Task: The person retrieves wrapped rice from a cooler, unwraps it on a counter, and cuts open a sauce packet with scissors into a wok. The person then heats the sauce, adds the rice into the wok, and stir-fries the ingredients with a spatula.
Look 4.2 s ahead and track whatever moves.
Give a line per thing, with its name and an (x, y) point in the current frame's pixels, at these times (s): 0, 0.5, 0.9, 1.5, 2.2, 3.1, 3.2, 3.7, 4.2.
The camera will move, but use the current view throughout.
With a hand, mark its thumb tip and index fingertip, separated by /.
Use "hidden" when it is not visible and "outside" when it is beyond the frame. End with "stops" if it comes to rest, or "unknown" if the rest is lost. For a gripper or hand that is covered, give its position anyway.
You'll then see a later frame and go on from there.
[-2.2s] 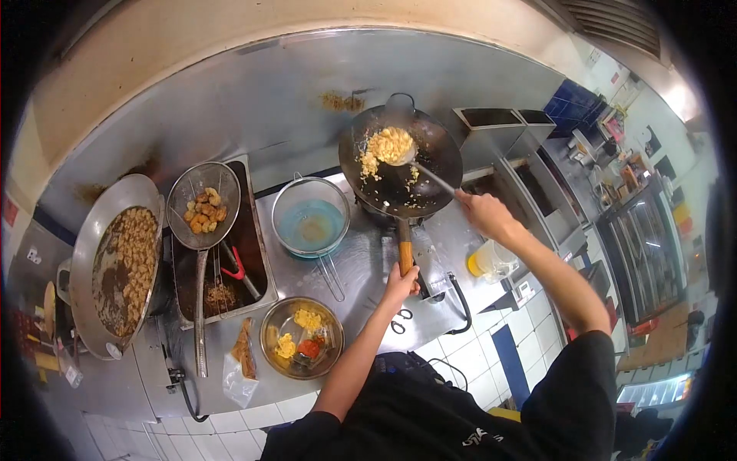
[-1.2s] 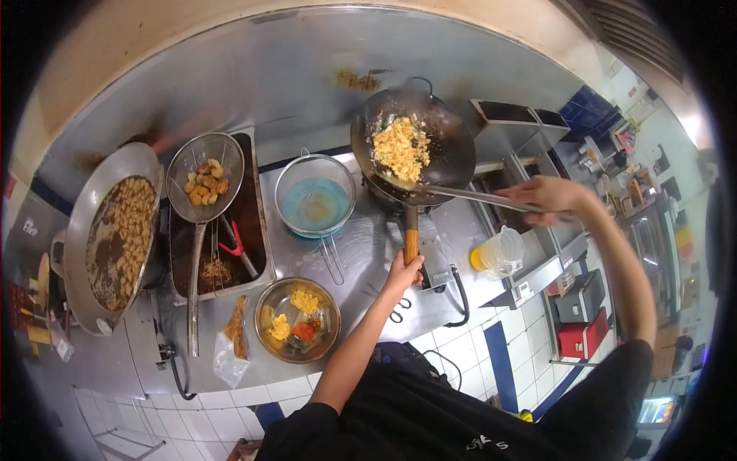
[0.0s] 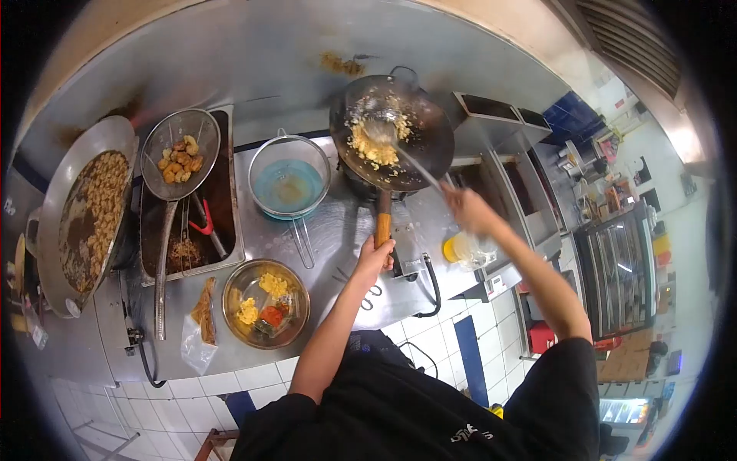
long metal spatula: (417, 166) (420, 183) (430, 179) (457, 190) (485, 177) (452, 167) (447, 161) (440, 160) (461, 155)
right hand: (456, 201)/(449, 186) (457, 222)/(448, 202) (472, 209)/(462, 196) (495, 201)/(481, 191) (529, 165)/(517, 166) (491, 180)/(479, 170) (489, 177)/(478, 166) (481, 177)/(472, 170) (502, 179)/(493, 167)

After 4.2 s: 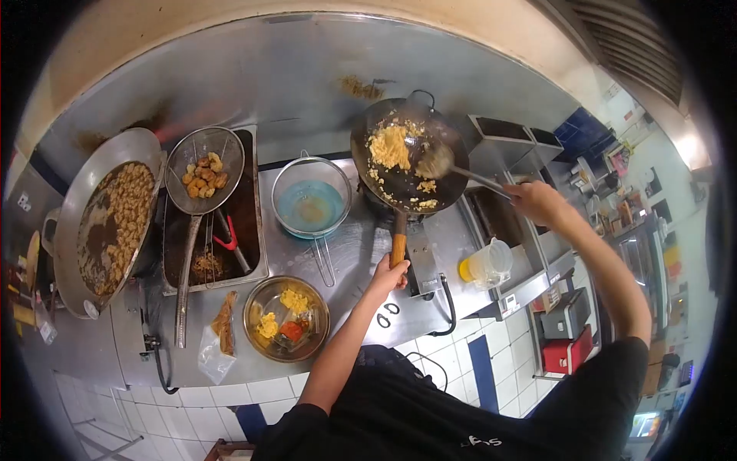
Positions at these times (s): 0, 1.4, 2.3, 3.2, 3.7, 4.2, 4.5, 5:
long metal spatula: (477, 179) (465, 161) (502, 195) (474, 198) (513, 199) (490, 161) (476, 156) (482, 188)
left hand: (409, 263)/(404, 257) (410, 262)/(405, 255) (408, 261)/(403, 259) (413, 262)/(408, 257) (431, 298)/(429, 301) (435, 296)/(434, 300) (434, 299)/(430, 301) (427, 297)/(432, 300)
right hand: (515, 201)/(506, 190) (496, 191)/(490, 172) (538, 210)/(530, 201) (509, 208)/(503, 200) (554, 194)/(546, 193) (530, 178)/(516, 162) (517, 173)/(506, 160) (517, 204)/(509, 195)

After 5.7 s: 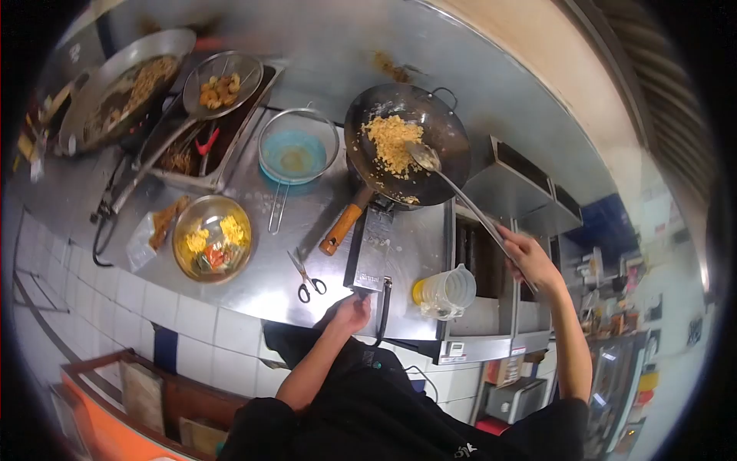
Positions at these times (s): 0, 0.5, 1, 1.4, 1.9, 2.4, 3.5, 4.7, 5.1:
long metal spatula: (470, 204) (453, 193) (444, 211) (431, 207) (424, 214) (421, 206) (482, 196) (233, 295) (233, 294)
left hand: (356, 291)/(369, 297) (356, 234)/(353, 239) (311, 259)/(315, 255) (185, 267)/(181, 269) (234, 282)/(218, 243) (238, 293)/(226, 259) (174, 290)/(174, 290) (182, 259)/(184, 233) (178, 256)/(183, 230)
right hand: (505, 240)/(497, 226) (489, 228)/(482, 212) (489, 228)/(479, 218) (461, 221)/(459, 212) (455, 240)/(453, 233) (441, 254)/(441, 232) (519, 257)/(514, 229) (278, 356)/(278, 333) (273, 356)/(271, 335)

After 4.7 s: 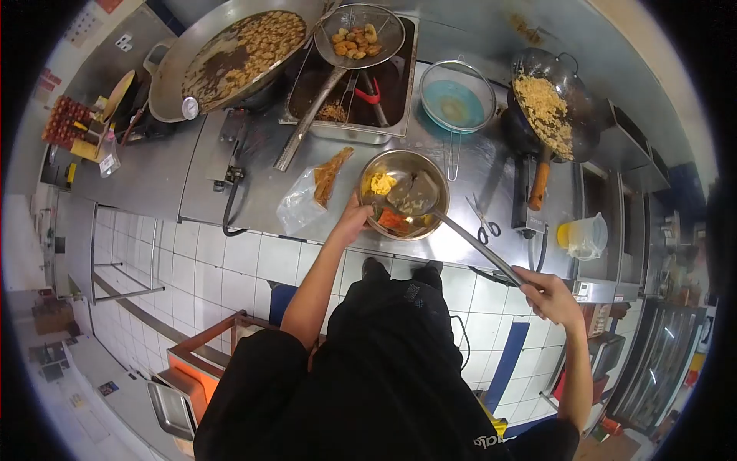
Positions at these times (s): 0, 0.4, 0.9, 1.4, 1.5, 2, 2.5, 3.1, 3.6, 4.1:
long metal spatula: (474, 242) (455, 241) (466, 247) (593, 183) (622, 169) (636, 166) (605, 155) (593, 150) (617, 160) (622, 148)
steel bowl of ingredients: (403, 195) (404, 189) (430, 181) (537, 124) (543, 124) (441, 192) (385, 189) stops
left hand: (372, 212)/(364, 185) (370, 210)/(367, 182) (398, 200)/(392, 162) (523, 126)/(512, 97) (532, 127)/(519, 99) (421, 225)/(410, 205) (372, 224)/(360, 217) (542, 184)/(529, 179) (551, 200)/(545, 194) (552, 198)/(544, 191)
right hand: (529, 290)/(521, 271) (502, 294)/(497, 275) (496, 307)/(496, 290) (607, 262)/(604, 244) (629, 242)/(630, 223) (649, 213)/(650, 197) (626, 187)/(621, 175) (613, 182)/(608, 175) (636, 187)/(627, 176) (647, 178)/(639, 168)

